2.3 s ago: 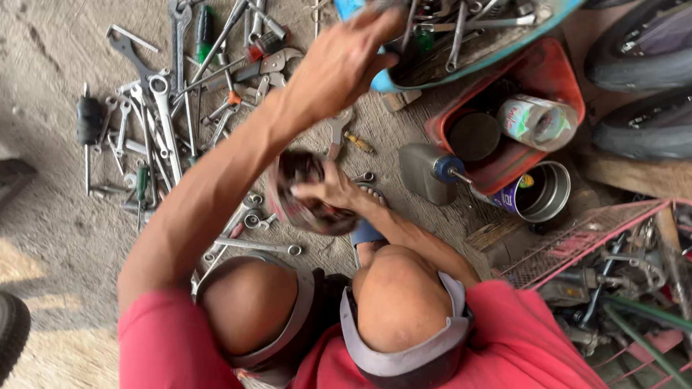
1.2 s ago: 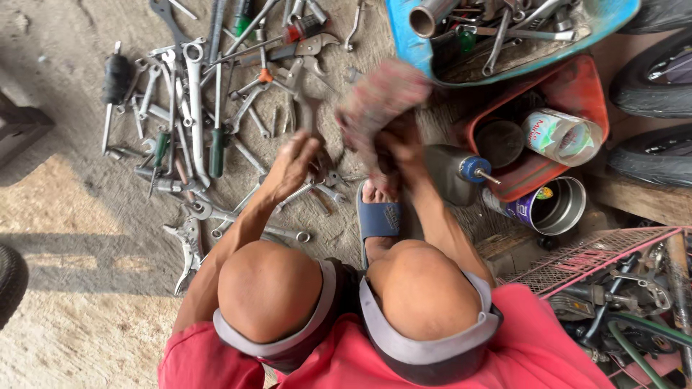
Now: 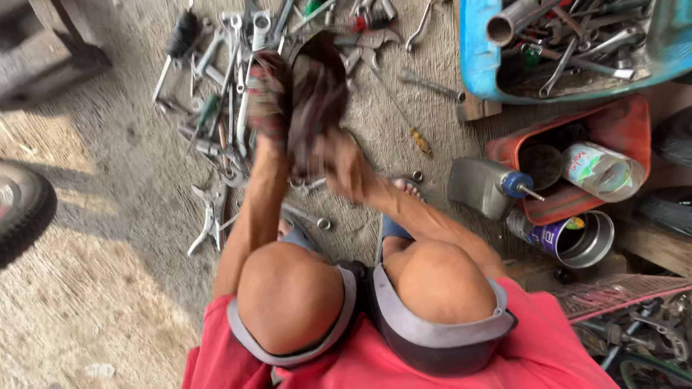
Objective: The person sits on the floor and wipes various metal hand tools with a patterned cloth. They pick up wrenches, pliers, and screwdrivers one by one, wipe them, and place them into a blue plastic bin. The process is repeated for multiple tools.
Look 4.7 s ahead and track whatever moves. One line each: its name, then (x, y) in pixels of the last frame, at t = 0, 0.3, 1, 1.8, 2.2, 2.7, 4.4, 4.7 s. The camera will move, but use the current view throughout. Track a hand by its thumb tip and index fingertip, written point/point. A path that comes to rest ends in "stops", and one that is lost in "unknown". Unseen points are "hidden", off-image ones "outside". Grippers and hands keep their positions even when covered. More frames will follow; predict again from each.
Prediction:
red patterned cloth: (303, 99) (353, 132) (340, 93) (328, 99) (409, 161) (424, 162) (412, 179) (410, 183)
left hand: (282, 86)/(282, 80) (258, 73)/(288, 59) (337, 144)/(342, 121) (289, 58)/(291, 44) outside outside outside (328, 53)/(330, 43)
right hand: (326, 159)/(311, 148) (334, 159)/(334, 121) (324, 124)/(347, 65) (308, 112)/(322, 65) (412, 171)/(418, 159) (424, 169)/(435, 148) (414, 181)/(422, 151) (411, 180)/(421, 153)

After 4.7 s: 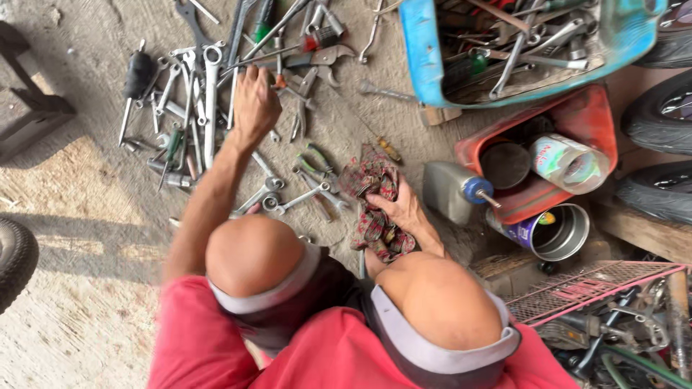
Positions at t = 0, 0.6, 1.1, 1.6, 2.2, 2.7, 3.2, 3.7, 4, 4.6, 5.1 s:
red patterned cloth: (374, 200) (359, 147) (308, 141) (301, 125) (304, 185) (310, 184) (352, 185) (353, 208) (358, 217) (372, 208) (374, 176)
Y socket wrench with orange center: (279, 81) (286, 152) (237, 204) (239, 185) (267, 145) (251, 179) (255, 148) hidden hidden hidden hidden
bunch of small wrenches: (303, 198) (303, 198) (303, 198) (303, 198) (303, 198) (303, 198) (303, 198) (303, 198) (303, 198) (322, 197) (296, 169)
left hand: (273, 84)/(273, 73) (272, 163)/(279, 155) (241, 213)/(239, 209) (253, 197)/(249, 190) (297, 241)/(298, 233) (250, 180)/(249, 174) (253, 154)/(256, 143) (435, 53)/(451, 42) (297, 166)/(312, 162) (316, 195)/(316, 184) (296, 193)/(303, 183)
right hand: (372, 198)/(383, 168) (352, 171)/(349, 157) (300, 136)/(300, 120) (305, 115)/(307, 105) (288, 150)/(290, 143) (310, 168)/(309, 160) (373, 162)/(378, 145) (363, 235)/(358, 182) (371, 226)/(373, 203) (377, 219)/(392, 202) (375, 179)/(374, 156)

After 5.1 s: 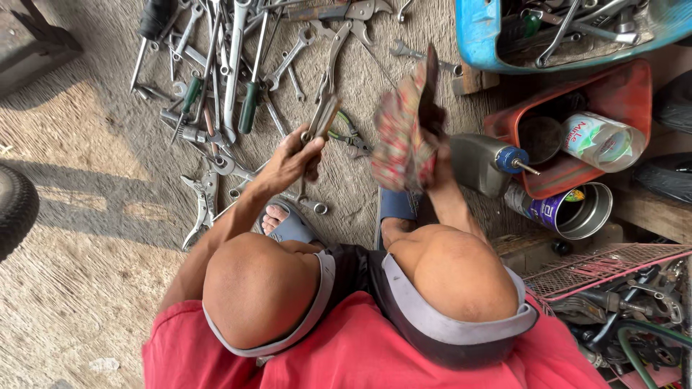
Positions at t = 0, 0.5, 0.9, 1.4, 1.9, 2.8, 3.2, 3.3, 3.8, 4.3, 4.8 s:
red patterned cloth: (409, 130) (353, 60) (302, 99) (274, 161) (313, 74) (335, 129) (315, 37) (343, 27) (316, 86) (326, 90) (333, 110)
bunch of small wrenches: (321, 121) (312, 110) (306, 169) (214, 73) (327, 139) (243, 83) (285, 94) (263, 89) (275, 92) (249, 20) (299, 55)
left hand: (321, 146)/(326, 138) (316, 138)/(318, 144) (312, 139)/(317, 137) (237, 84)/(252, 81) (333, 137)/(332, 135) (270, 93)/(279, 95) (313, 118)/(319, 128) (301, 111)/(308, 120) (307, 124)/(309, 122) (280, 46)/(281, 38) (317, 67)/(311, 61)
right hand: (410, 132)/(408, 109) (363, 28)/(357, 43) (322, 85)/(327, 56) (298, 170)/(289, 146) (319, 89)/(326, 69) (349, 134)/(348, 124) (334, 54)/(328, 39) (359, 46)/(338, 37) (330, 89)/(321, 73) (322, 104)/(311, 80) (335, 132)/(319, 101)

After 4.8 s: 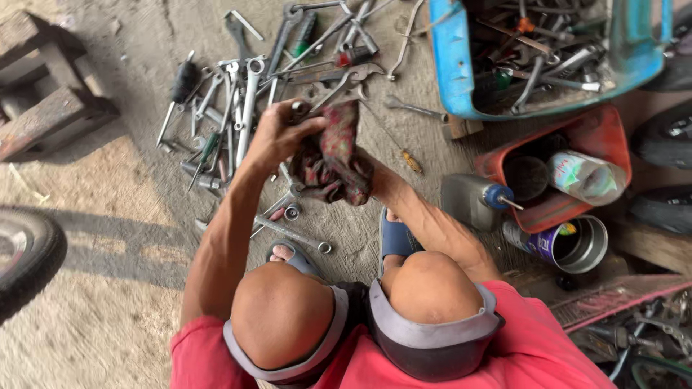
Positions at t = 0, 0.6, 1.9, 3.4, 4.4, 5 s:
red patterned cloth: (333, 153) (358, 185) (378, 118) (350, 115) (332, 171) (371, 143)
bunch of small wrenches: (303, 109) outside (312, 113) (303, 115) (275, 124) (344, 114)
left hand: (318, 118)/(313, 113) outside (310, 146)/(318, 139) (310, 158)/(311, 146) (266, 99)/(272, 102) (350, 129)/(359, 116)
right hand: (334, 172)/(321, 146) (379, 191)/(376, 169) (361, 121)/(363, 98) (356, 115)/(338, 112) (339, 178)/(338, 161) (367, 154)/(376, 140)

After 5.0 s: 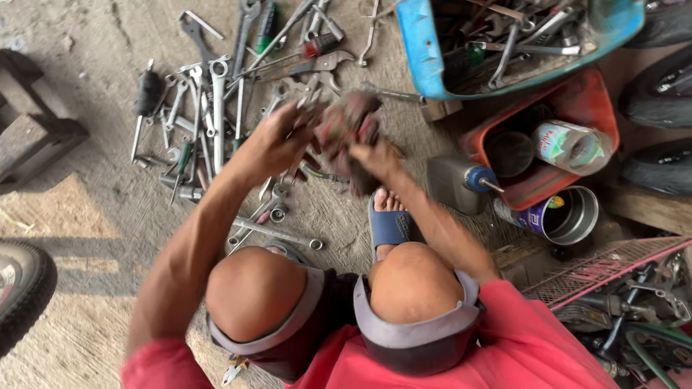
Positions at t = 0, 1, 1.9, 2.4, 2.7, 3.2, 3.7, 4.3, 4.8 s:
red patterned cloth: (348, 135) (384, 177) (303, 121) (305, 102) (265, 146) (302, 176) (311, 126) (369, 190) (391, 176)
steel combination wrench: (394, 94) (399, 104) (287, 157) (306, 147) (307, 154) (308, 166) (310, 178) (413, 45) hidden
green-handled pliers: (318, 171) (318, 171) (318, 171) (318, 171) (318, 171) (318, 171) (318, 171) (318, 171) (327, 181)
left hand: (314, 132)/(323, 117) (372, 100)/(376, 86) (283, 167)/(294, 182) (299, 169)/(299, 166) (309, 188)/(299, 173) (264, 150)/(273, 137) (307, 174)/(308, 178) (400, 73)/(395, 62) (307, 184)/(310, 169)
right hand: (344, 148)/(354, 131) (396, 189)/(409, 175) (299, 133)/(294, 113) (325, 112)/(318, 102) (293, 153)/(291, 142) (313, 168)/(307, 153) (312, 140)/(315, 124) (376, 193)/(375, 177) (398, 179)/(404, 169)

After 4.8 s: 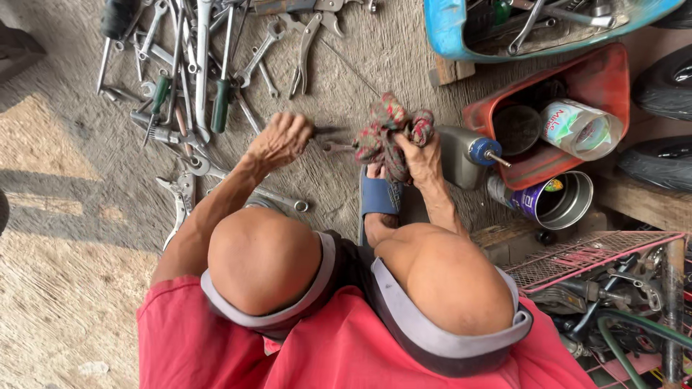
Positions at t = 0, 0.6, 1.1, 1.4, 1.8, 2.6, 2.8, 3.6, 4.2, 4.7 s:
red patterned cloth: (391, 135) (328, 13) (332, 10) (268, 69) (251, 84) (289, 96) (301, 83) (372, 157) (409, 156) (305, 51)
green-handled pliers: (322, 136) (278, 146) (255, 146) (272, 135) (267, 124) (253, 90) (249, 81) outside outside outside
yellow-handled screwdriver: (395, 111) (395, 111) (395, 111) (395, 111) (395, 111) (395, 111) (395, 111) (395, 111) (366, 114) (289, 127)
left hand: (301, 136)/(304, 121) (249, 139)/(285, 157) (252, 143)/(258, 148) (274, 139)/(274, 129) (236, 104)/(251, 92) (272, 86)/(284, 77) (275, 89)/(283, 72) outside (355, 118)/(362, 112) (289, 129)/(280, 108)
right hand: (399, 138)/(405, 129) (356, 15)/(336, 18) (339, 23)/(329, 24) (280, 63)/(285, 44) (282, 114)/(274, 97) (302, 116)/(302, 100) (294, 127)/(294, 103) (379, 168)/(389, 152) (421, 167)/(426, 152) (318, 59)/(309, 56)

